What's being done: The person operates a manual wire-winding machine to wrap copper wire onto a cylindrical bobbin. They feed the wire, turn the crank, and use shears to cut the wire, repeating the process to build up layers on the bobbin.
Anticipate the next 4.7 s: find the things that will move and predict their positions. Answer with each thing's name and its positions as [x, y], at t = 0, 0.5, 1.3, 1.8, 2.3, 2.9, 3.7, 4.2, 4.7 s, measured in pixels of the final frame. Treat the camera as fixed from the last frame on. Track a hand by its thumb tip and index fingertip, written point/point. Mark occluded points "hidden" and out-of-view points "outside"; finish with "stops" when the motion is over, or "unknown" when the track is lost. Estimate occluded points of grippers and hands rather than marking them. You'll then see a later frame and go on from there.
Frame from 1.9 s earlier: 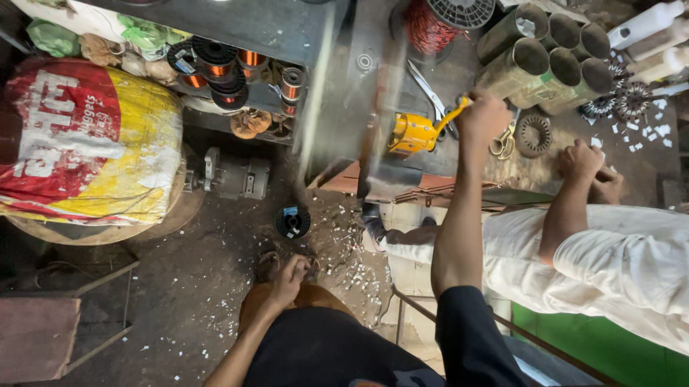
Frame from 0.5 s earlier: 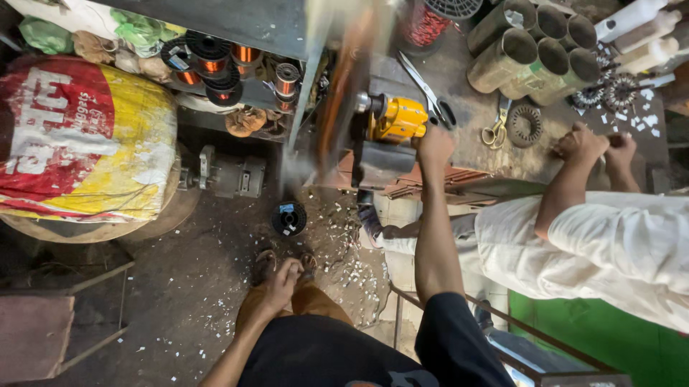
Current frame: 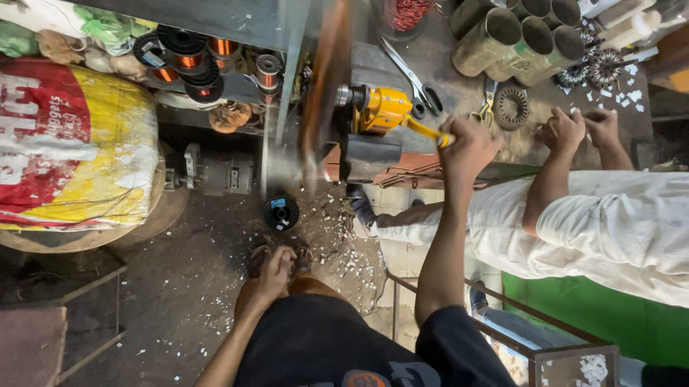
yellow crank handle of the winding machine: [428, 132] [412, 93] [432, 112] [408, 119] [419, 141] [414, 92] [430, 124] [413, 94] [409, 145]
right hand: [450, 126]/[448, 133] [413, 84]/[414, 83] [452, 96]/[453, 101] [404, 102]/[411, 104] [438, 141]/[436, 151] [416, 84]/[416, 78] [455, 110]/[455, 121] [415, 84]/[415, 77] [423, 154]/[420, 159]

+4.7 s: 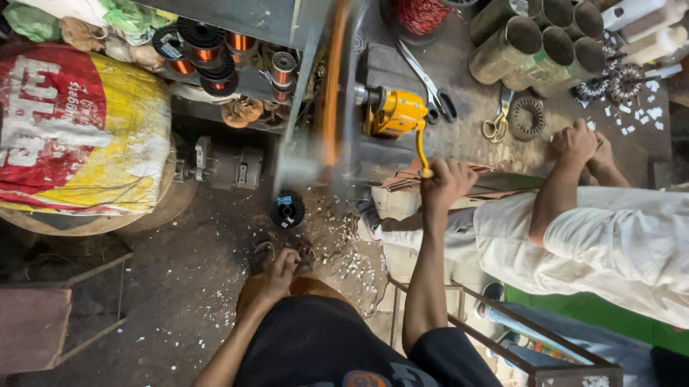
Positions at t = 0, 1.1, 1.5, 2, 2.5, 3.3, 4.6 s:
yellow crank handle of the winding machine: [421, 149] [416, 138] [440, 139] [430, 98] [421, 152] [425, 114] [419, 125]
right hand: [435, 160]/[432, 165] [420, 152]/[415, 147] [466, 130]/[463, 145] [438, 89]/[436, 87] [436, 162]/[434, 171] [425, 96]/[428, 94] [420, 113]/[423, 114]

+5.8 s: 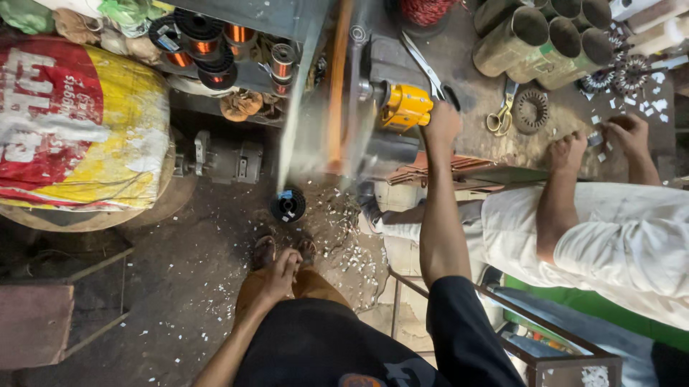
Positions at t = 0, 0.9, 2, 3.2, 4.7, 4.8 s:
yellow crank handle of the winding machine: [425, 118] [448, 91] [452, 99] [441, 89] [421, 117] [416, 126]
winding arm with two bobbins and copper wire coil: [338, 88] [336, 88] [336, 93] [327, 75] [331, 86] [334, 86]
left hand: [298, 253]/[303, 257] [297, 241]/[303, 246] [299, 244]/[304, 247] [296, 233]/[302, 238] stops
right hand: [424, 101]/[425, 97] [466, 66]/[465, 64] [477, 72]/[479, 76] [460, 69]/[468, 60] [418, 107]/[424, 106] [418, 124]/[420, 123]

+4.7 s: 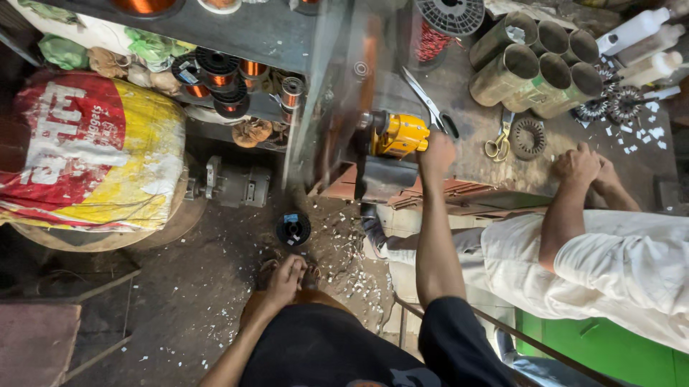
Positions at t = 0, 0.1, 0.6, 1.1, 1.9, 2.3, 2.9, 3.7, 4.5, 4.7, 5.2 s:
yellow crank handle of the winding machine: [424, 144] [419, 152] [433, 165] [438, 118] [424, 168] [433, 165] [448, 128] [428, 123] [424, 156] stops
winding arm with two bobbins and copper wire coil: [339, 116] [342, 116] [341, 114] [340, 114] [345, 118] [344, 119] [346, 126] [354, 109] [350, 113] [350, 113] [347, 128]
left hand: [301, 257]/[307, 263] [302, 257]/[307, 262] [302, 255]/[308, 259] [304, 254]/[309, 259] [304, 255]/[311, 259] [305, 256]/[310, 260] [304, 255]/[310, 260] [307, 253]/[313, 256] [304, 245]/[310, 248] [306, 249]/[310, 251] [307, 262]/[308, 267]
right hand: [420, 135]/[426, 134] [421, 151]/[423, 150] [448, 169]/[452, 178] [443, 103]/[450, 100] [427, 188]/[427, 184] [442, 185]/[446, 182] [467, 117]/[471, 114] [425, 118]/[431, 110] [441, 159]/[443, 138] [368, 161]/[395, 111] [334, 156]/[357, 107]

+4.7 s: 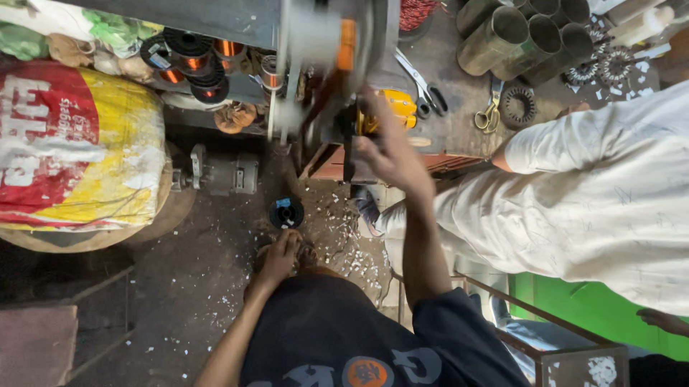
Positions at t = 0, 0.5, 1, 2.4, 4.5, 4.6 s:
winding arm with two bobbins and copper wire coil: [332, 81] [325, 103] [337, 84] [328, 107] hidden [308, 58]
left hand: [297, 232]/[302, 234] [300, 245]/[301, 250] [299, 271]/[302, 269] [300, 160]/[301, 151] [373, 109]/[373, 94] [303, 132]/[317, 126]
right hand: [351, 138]/[377, 82] [317, 135]/[336, 81] [321, 143]/[349, 108] [290, 209]/[291, 204] [294, 197]/[298, 178] [300, 206]/[299, 185]

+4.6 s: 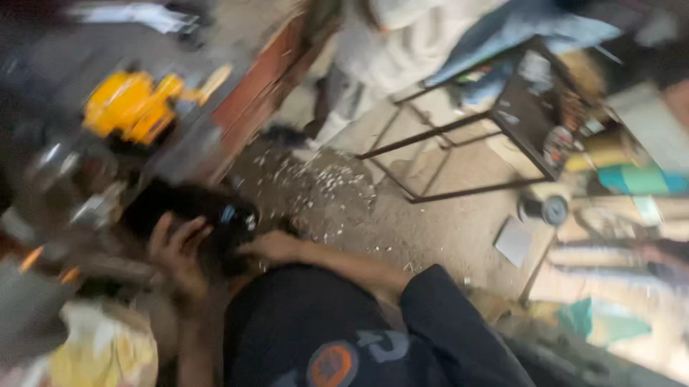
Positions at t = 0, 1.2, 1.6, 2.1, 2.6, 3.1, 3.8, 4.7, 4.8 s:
winding arm with two bobbins and copper wire coil: [48, 231] [63, 200] [65, 166] [56, 243] [68, 208] [73, 207] [85, 208] [106, 233] [102, 232]
left hand: [162, 249]/[166, 218] [91, 266]/[94, 241] [106, 243]/[93, 234] outside [165, 287]/[166, 269] [161, 275]/[160, 261] [174, 280]/[175, 269] [194, 284]/[189, 280] [191, 285]/[186, 281]
right hand: [249, 260]/[226, 248] [240, 266]/[243, 261] [219, 261]/[214, 254] [201, 239]/[182, 230] [268, 224]/[260, 226] [227, 99]/[212, 90] outside unknown

